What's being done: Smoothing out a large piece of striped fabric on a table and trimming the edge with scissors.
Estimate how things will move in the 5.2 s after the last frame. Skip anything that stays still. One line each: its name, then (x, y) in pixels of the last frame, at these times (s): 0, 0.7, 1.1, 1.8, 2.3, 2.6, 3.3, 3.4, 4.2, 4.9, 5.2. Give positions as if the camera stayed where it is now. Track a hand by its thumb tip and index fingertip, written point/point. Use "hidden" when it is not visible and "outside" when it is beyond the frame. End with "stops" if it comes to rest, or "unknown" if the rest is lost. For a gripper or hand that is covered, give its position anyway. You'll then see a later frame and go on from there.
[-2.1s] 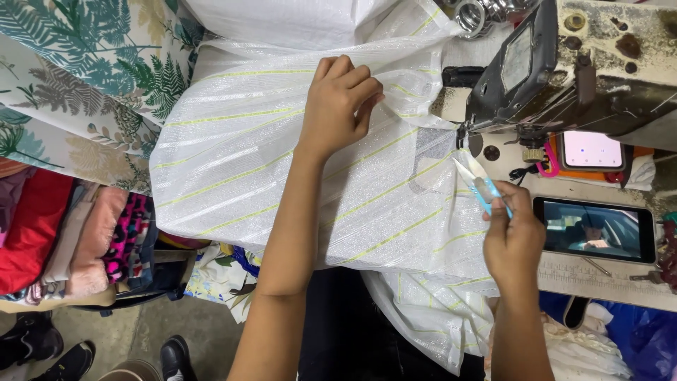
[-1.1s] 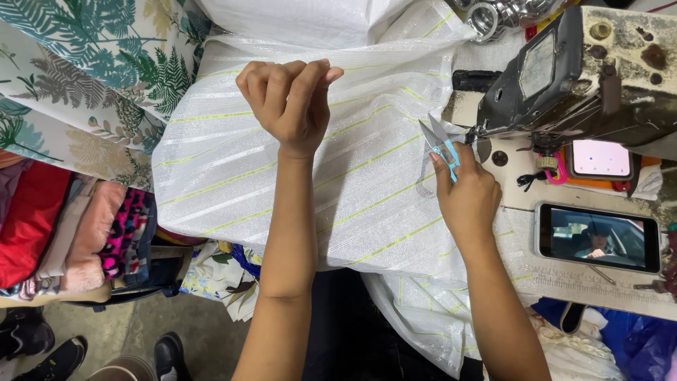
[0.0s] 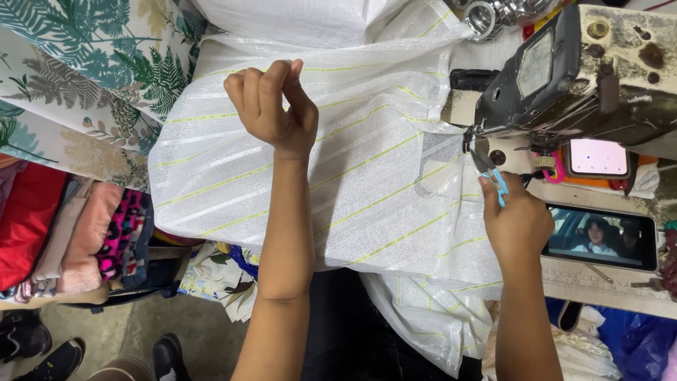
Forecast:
white sheer fabric with yellow stripes: (336, 180) (338, 184) (338, 184) (347, 179) (339, 178) (333, 180) (330, 178) (330, 178) (348, 171) (348, 166) (350, 185)
light blue thread snips: (491, 177) (483, 189) (473, 197) (475, 197) (446, 154) (434, 136) (519, 192) (534, 179) (527, 169) (521, 161) (521, 161)
left hand: (291, 61)/(290, 69) (158, 85)/(128, 96) (377, 71)/(393, 65) (375, 72)/(376, 88) (367, 60)/(370, 86) (359, 59)/(364, 86) (244, 44)/(208, 41) (244, 44)/(213, 40) (255, 174)/(215, 148) (249, 70)/(228, 43) (388, 141)/(397, 126)
right hand: (486, 182)/(501, 177) (476, 194)/(492, 188) (468, 201)/(487, 202) (468, 202)/(484, 200) (435, 160)/(459, 157) (423, 139)/(444, 136) (503, 197)/(517, 187) (524, 193)/(545, 170) (472, 157)/(480, 154) (475, 170)/(475, 172) (475, 169)/(477, 171)

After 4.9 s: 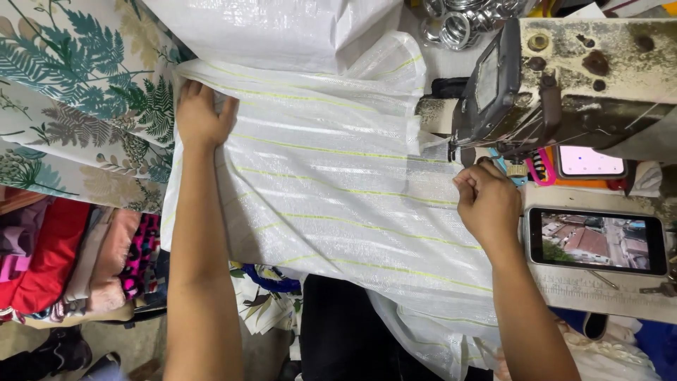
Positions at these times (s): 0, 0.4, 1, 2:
white sheer fabric with yellow stripes: (333, 185) (333, 205) (329, 195) (321, 195)
left hand: (237, 100)/(217, 78) (368, 159)/(377, 144) (459, 186)/(448, 131) (456, 201)/(450, 128)
right hand: (459, 182)/(458, 184) (458, 182)/(460, 183) (464, 180)/(460, 182) (639, 269)/(612, 260)

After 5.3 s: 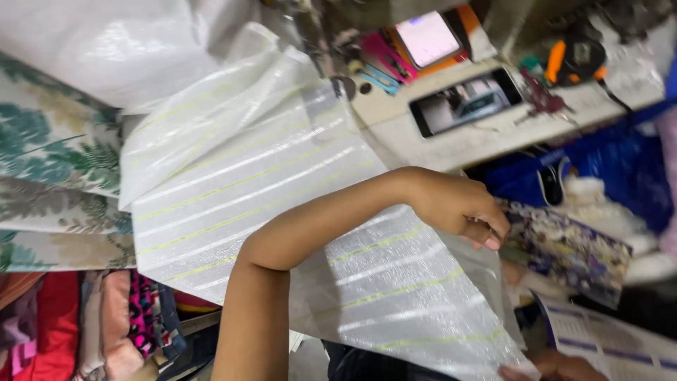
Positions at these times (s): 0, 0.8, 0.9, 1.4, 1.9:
white sheer fabric with yellow stripes: (280, 185) (294, 189) (294, 190) (295, 189) (299, 184)
left hand: (495, 247)/(496, 252) (501, 349)/(505, 347) (507, 352)/(508, 350) (499, 328)/(504, 345) (491, 321)/(522, 331)
right hand: (507, 359)/(518, 365) (521, 375)/(530, 371) (523, 376)/(532, 374) (519, 353)/(515, 357) (505, 345)/(510, 351)

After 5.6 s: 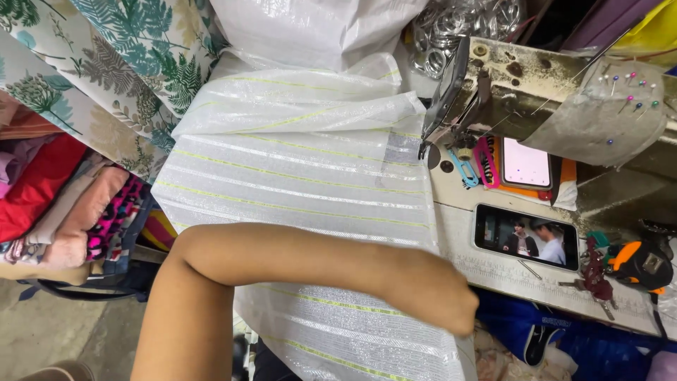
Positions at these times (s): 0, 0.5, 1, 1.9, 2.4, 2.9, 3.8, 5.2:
white sheer fabric with yellow stripes: (307, 185) (309, 200) (299, 196) (298, 170) (300, 173) (295, 171) (292, 171) (305, 173)
left hand: (441, 310)/(435, 311) (412, 340)/(429, 340) (375, 313)/(403, 304) (425, 140)/(429, 124) (420, 133)/(424, 140) (433, 125)/(425, 127) (436, 100)/(424, 105) (294, 164)/(287, 129)
right hand: (490, 372)/(479, 356) outside (414, 298)/(404, 288) (397, 267)/(388, 266) (406, 256)/(390, 255) (408, 243)/(396, 242) (413, 219)/(399, 215) (417, 200)/(408, 194)

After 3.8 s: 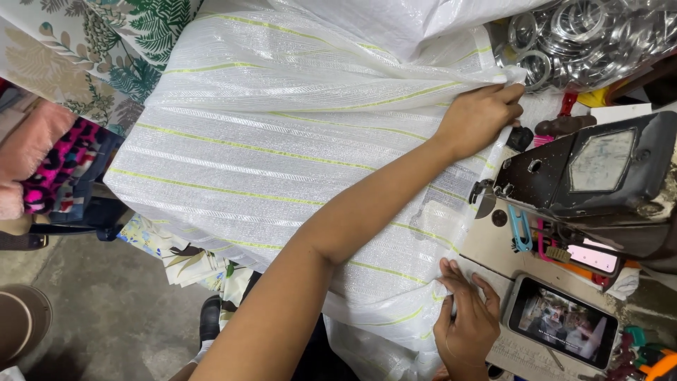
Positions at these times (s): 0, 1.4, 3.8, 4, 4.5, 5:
white sheer fabric with yellow stripes: (307, 175) (329, 197) (329, 244) (320, 237) (317, 231) (313, 214)
left hand: (517, 122)/(500, 124) (318, 189)/(316, 136) unknown
right hand: (455, 288)/(438, 278) (460, 255)/(451, 247) outside outside outside outside

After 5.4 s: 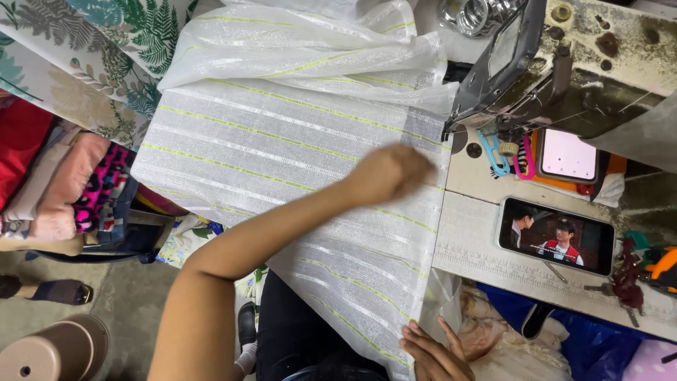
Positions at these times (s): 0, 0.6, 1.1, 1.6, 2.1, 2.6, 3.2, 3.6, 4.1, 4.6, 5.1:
white sheer fabric with yellow stripes: (307, 164) (298, 165) (296, 155) (298, 147) (300, 138) (317, 144) (315, 146) (315, 144) (316, 148) (311, 147) (305, 146)
left hand: (428, 187)/(434, 183) (442, 108)/(448, 108) (452, 94)/(456, 98) (463, 78)/(461, 78) (466, 59)/(476, 48) (209, 145)/(189, 115) (234, 87)/(207, 54) (257, 65)/(239, 29) (257, 68)/(241, 33) (254, 69)/(237, 32) (249, 66)/(230, 29)
right hand: (425, 365)/(407, 337) (396, 323)/(386, 324) (409, 312)/(396, 308) (416, 295)/(403, 290) (422, 276)/(407, 269) (430, 263)/(415, 254) (427, 252)/(414, 242) (430, 244)/(416, 235) (430, 233)/(417, 224) (431, 222)/(419, 212) (430, 212)/(416, 203)

